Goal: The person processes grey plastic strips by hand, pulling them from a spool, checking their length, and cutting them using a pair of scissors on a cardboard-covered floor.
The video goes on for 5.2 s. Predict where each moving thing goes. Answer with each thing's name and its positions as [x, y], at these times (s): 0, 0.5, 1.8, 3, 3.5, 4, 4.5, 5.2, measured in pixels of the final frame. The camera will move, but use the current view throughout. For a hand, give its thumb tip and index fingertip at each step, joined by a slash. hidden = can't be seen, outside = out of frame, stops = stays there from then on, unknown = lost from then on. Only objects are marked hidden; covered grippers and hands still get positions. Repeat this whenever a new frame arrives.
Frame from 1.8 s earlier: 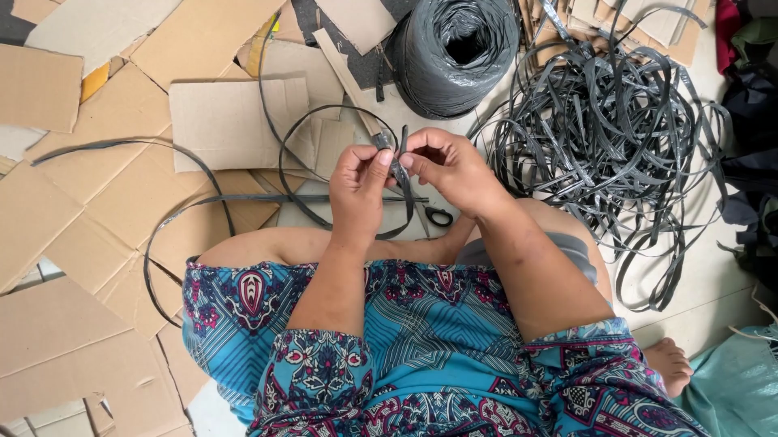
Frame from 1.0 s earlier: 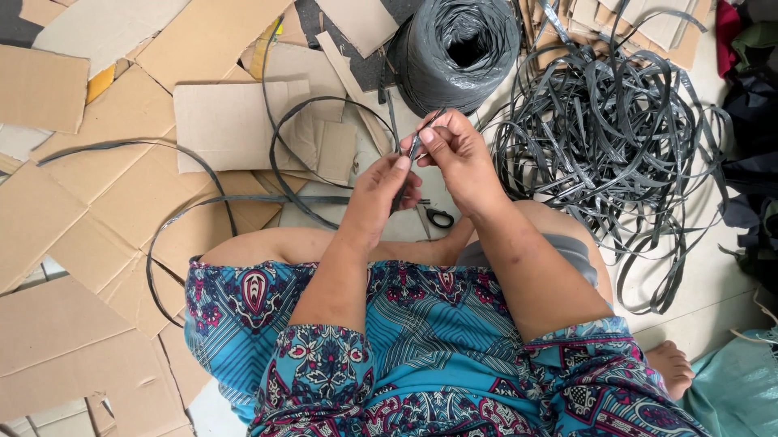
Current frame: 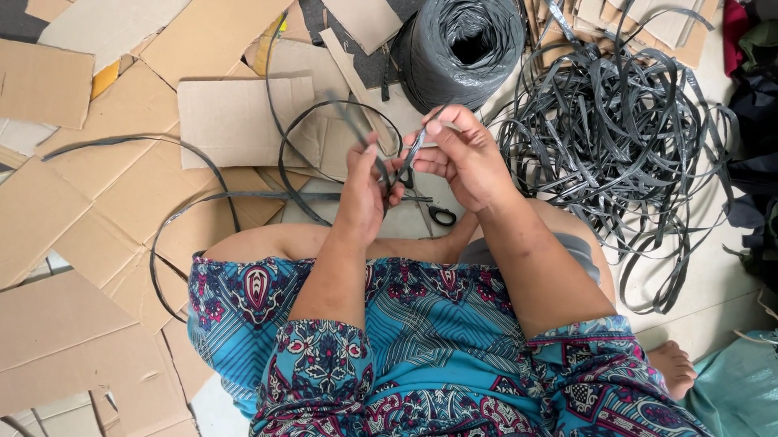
long grey plastic strip: [395, 174] [393, 161] [391, 165] [379, 162] [382, 156] [386, 147] [397, 170] [396, 164]
left hand: [372, 147]/[375, 138] [401, 159]/[406, 155] [370, 145]/[377, 144] [322, 133]/[331, 122] [385, 152]/[385, 149] [389, 155]/[386, 154] [386, 144]/[396, 153] [391, 156]/[412, 165]
right hand: [431, 124]/[426, 123] [463, 105]/[451, 91] [450, 116]/[433, 120] [385, 143]/[380, 145] [415, 127]/[405, 152] [394, 144]/[393, 145] [419, 129]/[412, 131] [432, 122]/[423, 121]

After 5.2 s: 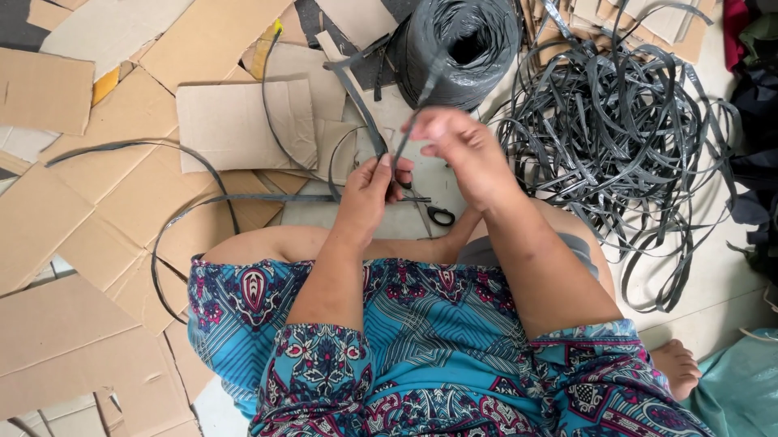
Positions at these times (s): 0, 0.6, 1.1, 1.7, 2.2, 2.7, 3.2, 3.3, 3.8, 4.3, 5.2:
long grey plastic strip: [394, 164] [412, 169] [401, 181] [416, 160] [383, 163] [395, 153] [404, 158] [400, 155] [394, 152] [396, 157] [407, 147]
left hand: [390, 156]/[411, 165] [378, 144]/[410, 153] [389, 157]/[400, 167] [430, 173]/[432, 164] [369, 144]/[379, 123] [296, 143]/[300, 114] [402, 155]/[401, 160] [404, 153]/[399, 160] [371, 147]/[375, 154] [382, 149]/[379, 159] [398, 151]/[383, 131]
right hand: [429, 122]/[420, 121] [440, 115]/[429, 118] [406, 150]/[395, 151] [436, 105]/[425, 96] [379, 160]/[381, 158] [453, 110]/[441, 112] [414, 124]/[407, 123] [392, 151]/[389, 143] [432, 125]/[413, 128] [410, 145]/[407, 147] [448, 116]/[439, 120]

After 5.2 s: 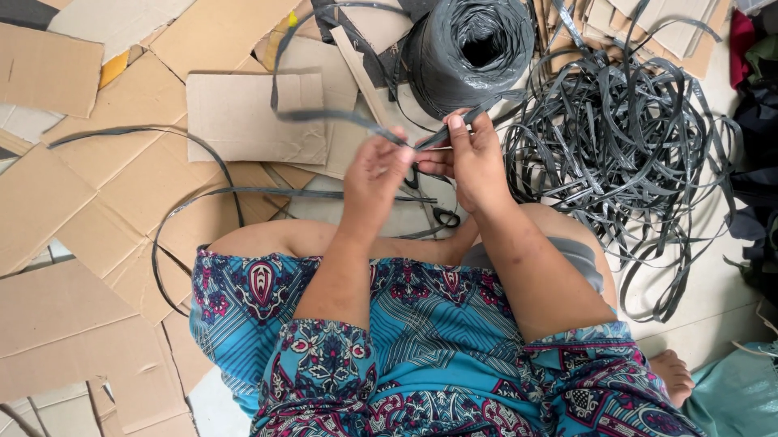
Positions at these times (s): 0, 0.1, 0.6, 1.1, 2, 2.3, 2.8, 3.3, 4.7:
long grey plastic strip: [417, 147] [409, 150] [414, 144] [395, 162] [413, 173] [423, 167] [405, 168] [419, 168] [409, 176]
left hand: [409, 151]/[394, 129] [426, 162]/[410, 133] [408, 157]/[423, 167] [357, 143]/[389, 140] [408, 164]/[393, 157] [425, 172]/[422, 173] [394, 151]/[416, 158] [414, 166]/[419, 168] [369, 143]/[400, 151]
right hand: [459, 118]/[450, 121] [453, 118]/[445, 122] [419, 133]/[439, 116] [432, 127]/[418, 138] [474, 110]/[458, 114] [491, 106]/[473, 108] [426, 131]/[414, 144] [452, 111]/[431, 128] [470, 108]/[452, 109]

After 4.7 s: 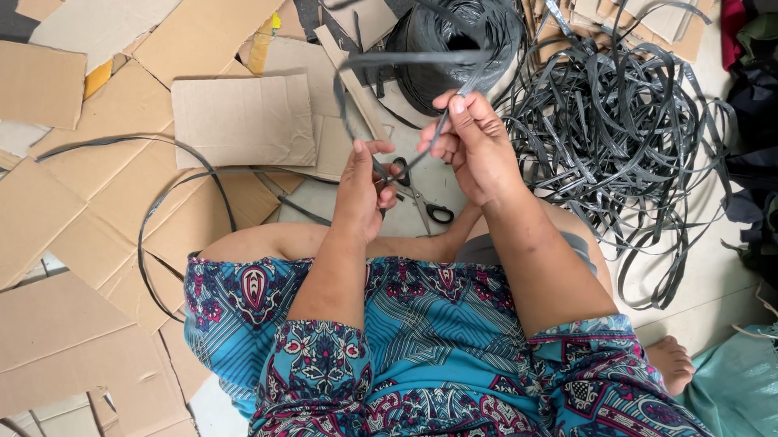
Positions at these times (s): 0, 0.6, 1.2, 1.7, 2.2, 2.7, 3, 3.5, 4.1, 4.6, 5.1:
long grey plastic strip: [399, 174] [394, 160] [399, 167] [399, 152] [398, 171] [394, 143] [400, 158] [408, 169] [407, 155] [402, 152] [423, 100]
left hand: [357, 142]/[389, 149] [380, 147]/[402, 150] [395, 154]/[402, 158] [398, 157]/[407, 156] [374, 145]/[382, 158] [381, 145]/[388, 142] [380, 140]/[388, 140] [372, 148]/[381, 152] [365, 145]/[378, 147] [393, 150]/[406, 151] [351, 146]/[365, 144]
right hand: [456, 102]/[438, 104] [388, 141]/[388, 146] [429, 115]/[418, 119] [408, 132]/[402, 123] [424, 120]/[410, 117] [436, 111]/[433, 112] [419, 112]/[403, 129] [454, 101]/[427, 121] [423, 114]/[402, 133] [401, 132]/[394, 135] [419, 123]/[404, 134]

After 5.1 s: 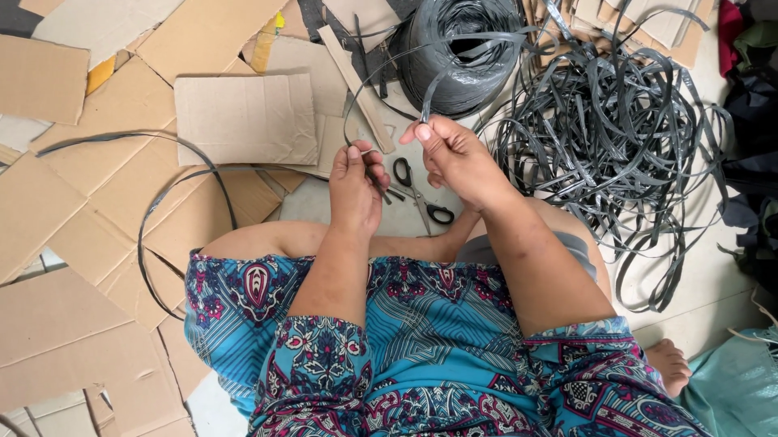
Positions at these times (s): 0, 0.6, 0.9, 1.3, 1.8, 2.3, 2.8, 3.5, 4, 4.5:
long grey plastic strip: [425, 103] [436, 133] [388, 147] [370, 124] [371, 176] [372, 142] [470, 86] [396, 154] [395, 124] [376, 146]
curled dark grey plastic strip: [154, 204] [154, 204] [154, 204] [154, 204] [154, 204] [154, 204] [154, 204] [200, 209] [206, 203] [221, 188]
left hand: [352, 148]/[367, 146] [406, 176]/[412, 189] [367, 135]/[408, 149] [246, 141]/[256, 142] [335, 131]/[362, 150] [418, 186]/[411, 170] [357, 206]/[360, 215] [357, 141]/[373, 144] [418, 190]/[418, 172] [374, 152]/[388, 157]
right hand: [421, 126]/[406, 137] [456, 118]/[429, 122] [384, 171]/[392, 186] [487, 99]/[461, 123] [458, 101]/[433, 116] [380, 142]/[382, 159] [519, 79]/[497, 99] [418, 152]/[434, 166] [405, 148]/[406, 134] [398, 171]/[397, 163]

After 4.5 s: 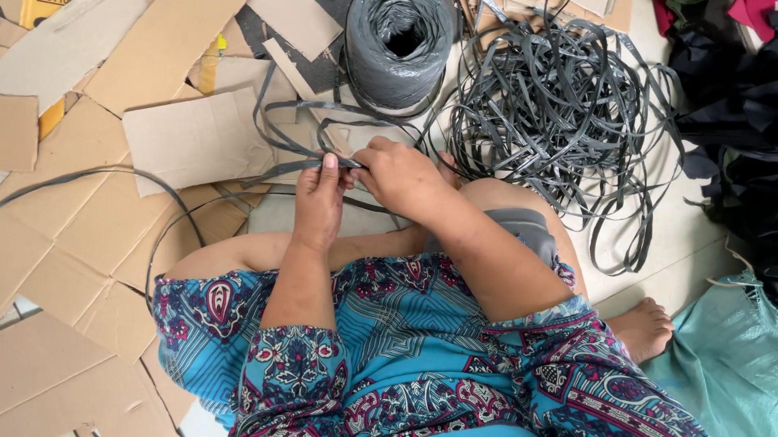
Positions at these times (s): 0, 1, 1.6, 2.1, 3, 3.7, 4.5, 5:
grey plastic strip spool: [399, 49] [399, 49] [399, 49] [399, 49] [399, 49] [399, 49] [414, 89] [363, 50]
long grey plastic strip: [334, 152] [533, 89] hidden hidden hidden hidden hidden hidden
curled dark grey plastic strip: [188, 214] [261, 231] [365, 184] [279, 145] [258, 186] [234, 194] stops
left hand: [333, 157]/[349, 161] [364, 180]/[362, 180] [376, 184]/[378, 184] [244, 165]/[252, 124] [364, 168]/[319, 141] [328, 176]/[258, 139] [331, 104]/[332, 105] [253, 159]/[249, 162]
right hand: [359, 173]/[358, 165] [548, 85]/[546, 90] [396, 118]/[396, 118] [530, 59]/[514, 60] [392, 136]/[379, 150] [361, 95]/[392, 42] [405, 149]/[405, 104] [402, 118]/[394, 70]

